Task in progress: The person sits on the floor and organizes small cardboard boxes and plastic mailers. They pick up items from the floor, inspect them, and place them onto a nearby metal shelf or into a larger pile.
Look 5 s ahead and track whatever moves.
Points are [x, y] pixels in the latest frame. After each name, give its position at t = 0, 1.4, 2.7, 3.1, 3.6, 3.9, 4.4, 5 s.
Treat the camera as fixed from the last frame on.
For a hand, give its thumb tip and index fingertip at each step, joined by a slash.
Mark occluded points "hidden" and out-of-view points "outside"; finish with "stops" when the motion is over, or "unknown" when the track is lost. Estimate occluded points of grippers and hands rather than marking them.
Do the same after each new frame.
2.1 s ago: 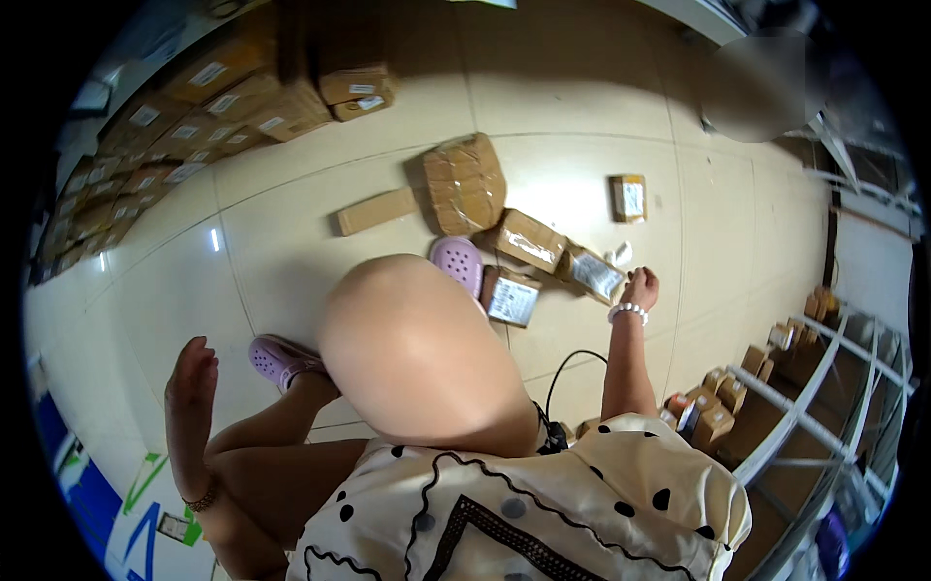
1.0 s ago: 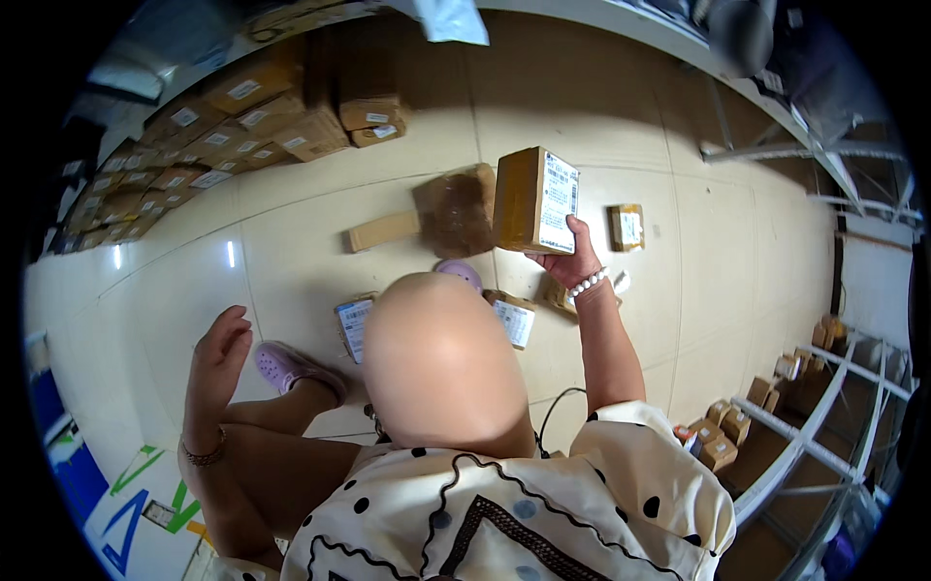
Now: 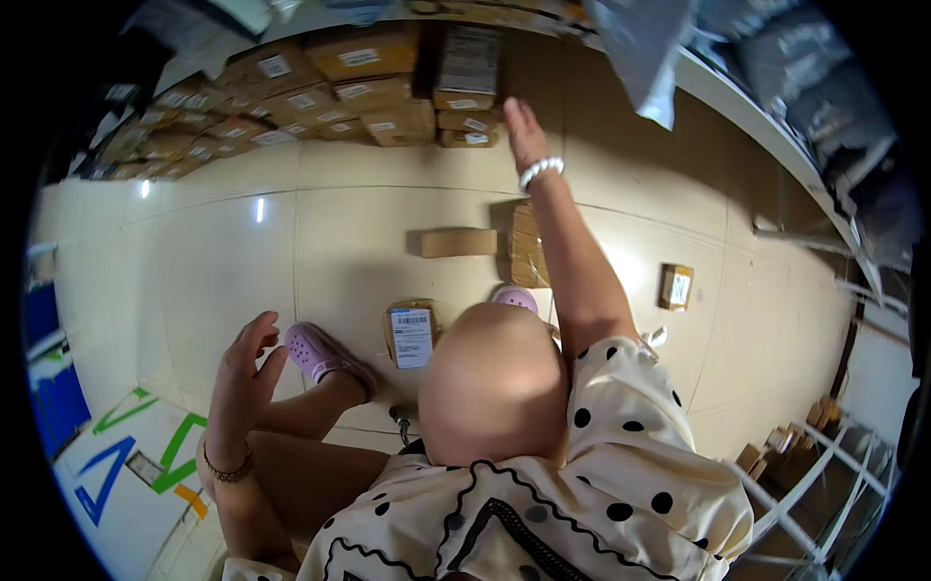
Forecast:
cardboard box with green print: hidden [635, 315] [535, 238] [520, 221] [515, 92] [461, 64] [459, 62] [455, 73]
left hand: [280, 352]/[272, 317] [312, 335]/[312, 304] [472, 203]/[511, 205] [490, 203]/[508, 205] [367, 306]/[364, 270] [298, 348]/[295, 313] [309, 351]/[305, 310] [300, 319]/[302, 293]
right hand: [509, 105]/[511, 107] [633, 340]/[653, 299] [604, 238]/[531, 218] [576, 237]/[546, 212] [561, 83]/[534, 80] [501, 36]/[493, 45] [513, 28]/[490, 37] [625, 292]/[627, 286]

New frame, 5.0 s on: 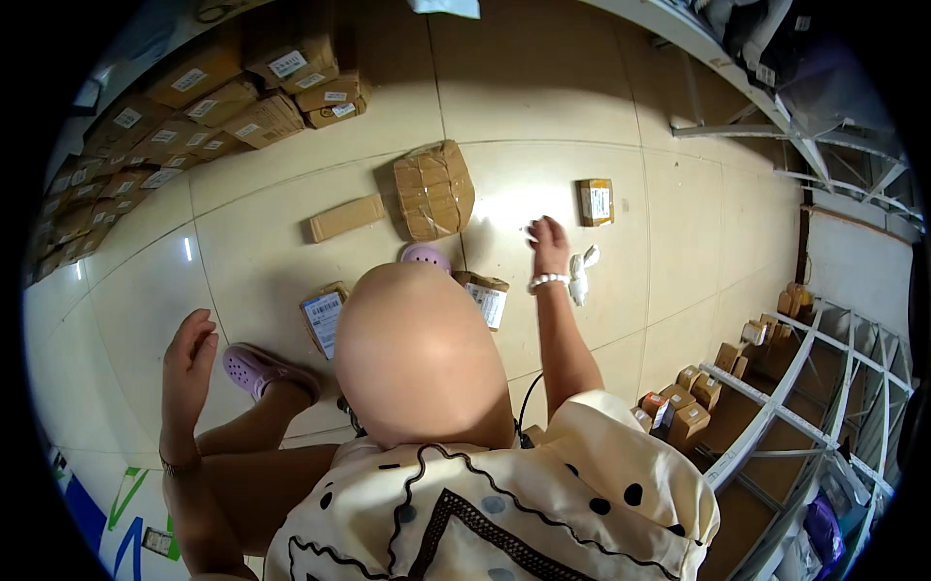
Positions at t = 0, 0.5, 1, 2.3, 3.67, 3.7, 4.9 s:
squarish brown cardboard box: [484, 299] [472, 294] [542, 233] [369, 20] [249, 38] [249, 36] [279, 33]
left hand: [210, 337]/[207, 312] [241, 357]/[239, 336] [252, 359]/[248, 333] [265, 307]/[249, 269] [274, 121]/[272, 91] [272, 133]/[269, 104] [298, 326]/[272, 287]
right hand: [538, 221]/[540, 215] [474, 323]/[485, 272] [579, 230]/[529, 227] outside/[399, 0] [297, 26]/outside [302, 28]/outside [619, 311]/[628, 292]

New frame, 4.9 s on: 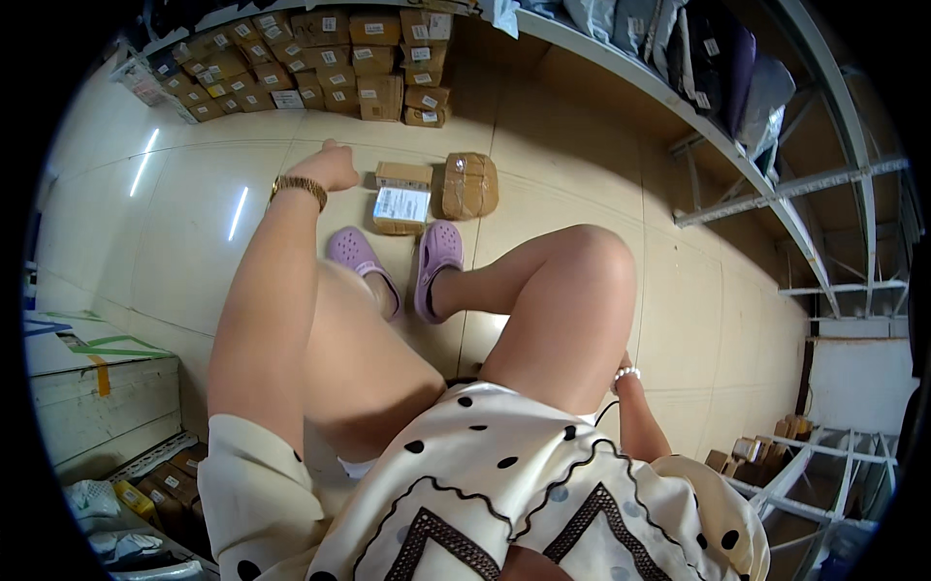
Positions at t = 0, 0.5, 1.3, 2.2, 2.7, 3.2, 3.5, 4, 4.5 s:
large tape-wrapped brown parcel: [470, 186] [470, 186] [470, 186] [483, 195] [486, 188] [503, 213] [513, 222] stops
yellow-taped box with white label: [400, 209] [400, 209] [400, 209] [400, 209] [400, 209] [400, 209] [418, 204] [446, 169] [488, 125]
left hand: [349, 172]/[344, 152] [429, 153]/[418, 131] [520, 348]/[516, 341] [522, 253]/[518, 232] [527, 253]/[518, 235] [523, 242]/[512, 232] [523, 239]/[513, 225] [529, 239]/[525, 222] [518, 205]/[515, 194]
right hand: [602, 347]/[614, 337] [642, 360]/[651, 362] [636, 212]/[642, 195] [519, 206]/[523, 180] [484, 172]/[484, 209] [505, 204]/[531, 215] [444, 233]/[454, 185] [465, 167]/[451, 188] [494, 125]/[486, 137]

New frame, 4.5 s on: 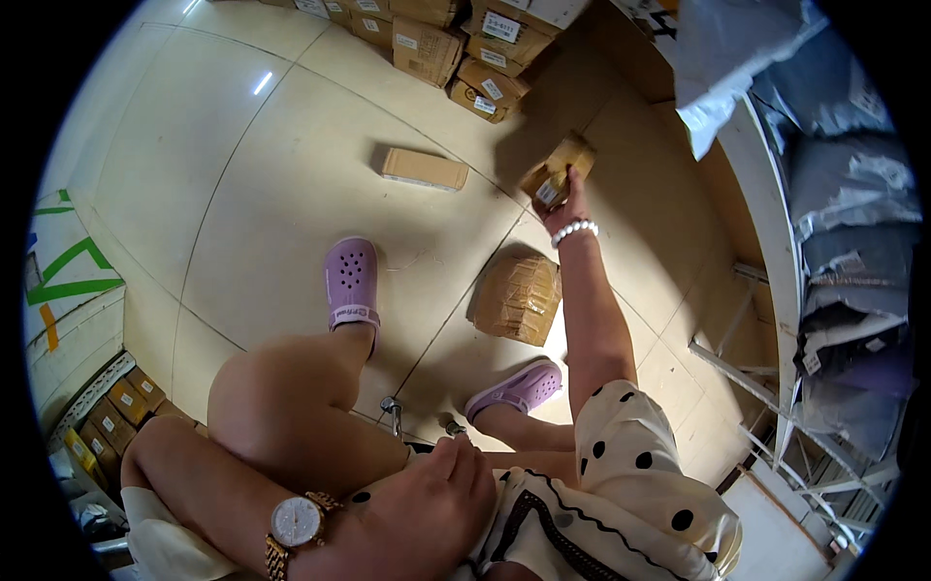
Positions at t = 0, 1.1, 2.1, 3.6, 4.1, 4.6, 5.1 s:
yellow-taped box with white label: [559, 171] [542, 109] [577, 218] outside [674, 573] [600, 409] [564, 184]
left hand: [464, 520]/[479, 480] [465, 490]/[473, 441] [516, 354]/[516, 292] [598, 575]/[638, 369] [627, 488]/[611, 312] [578, 325]/[514, 242] [514, 461]/[541, 416]
right hand: [569, 163]/[550, 168] [564, 114]/[564, 124] [622, 241]/[582, 207] [604, 574]/[701, 365] [607, 459]/[615, 300] [501, 374]/[595, 299] [552, 192]/[592, 182]

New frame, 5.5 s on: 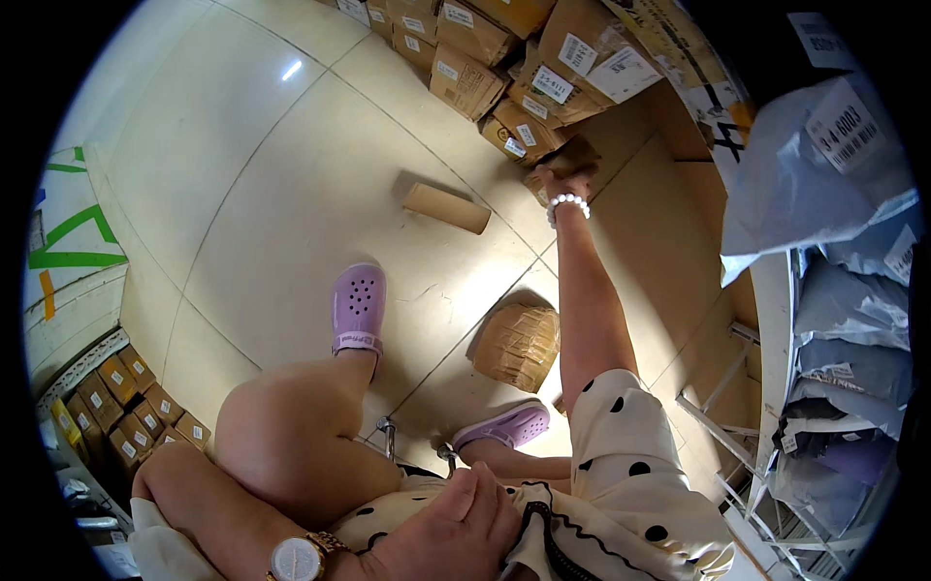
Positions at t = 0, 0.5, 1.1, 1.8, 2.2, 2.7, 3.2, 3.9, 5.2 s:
large tape-wrapped brown parcel: [516, 346] [516, 346] [516, 346] [516, 346] [516, 346] [520, 337] [486, 331] [426, 323] [635, 184]
long narrow cardboard box: [447, 208] [447, 208] [468, 238] [589, 160] [578, 179] stops
yellow-taped box with white label: [563, 166] [555, 187] stops
left hand: [472, 550]/[495, 497] [486, 559]/[500, 514] [472, 578]/[493, 543] [487, 544]/[494, 514] [478, 548]/[488, 512] outside/[504, 552] outside/[491, 562] outside/[471, 569] [474, 569]/[485, 539]
right hand: [536, 171]/[595, 172] [513, 191]/[542, 166] [492, 237]/[476, 243] [590, 173]/[585, 182] [595, 183]/[596, 187] [529, 340]/[560, 356] [487, 337]/[514, 339] [442, 330]/[445, 320] [683, 194]/[654, 181]

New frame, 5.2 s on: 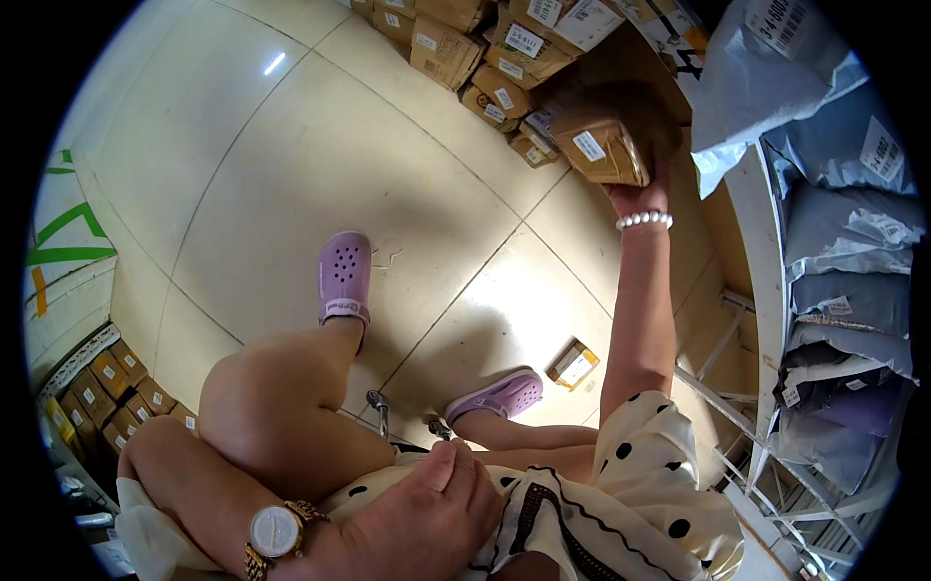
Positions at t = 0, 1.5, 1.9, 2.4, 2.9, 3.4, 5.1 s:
large tape-wrapped brown parcel: [611, 138] [569, 107] stops
small flat box with orange tape: [573, 365] [573, 365] [588, 361] [623, 275] [634, 102] [602, 79] [679, 254]
left hand: [467, 528]/[477, 492] [441, 538]/[466, 505] [463, 530]/[483, 494] [458, 540]/[471, 503] [420, 545]/[431, 517] [396, 541]/[407, 515] [524, 435]/[540, 396]
right hand: [660, 149]/[631, 140] [615, 353]/[619, 354] [557, 358]/[584, 367] [628, 266]/[608, 261] [649, 84]/[663, 96] [618, 81]/[637, 86] outside/[610, 580]

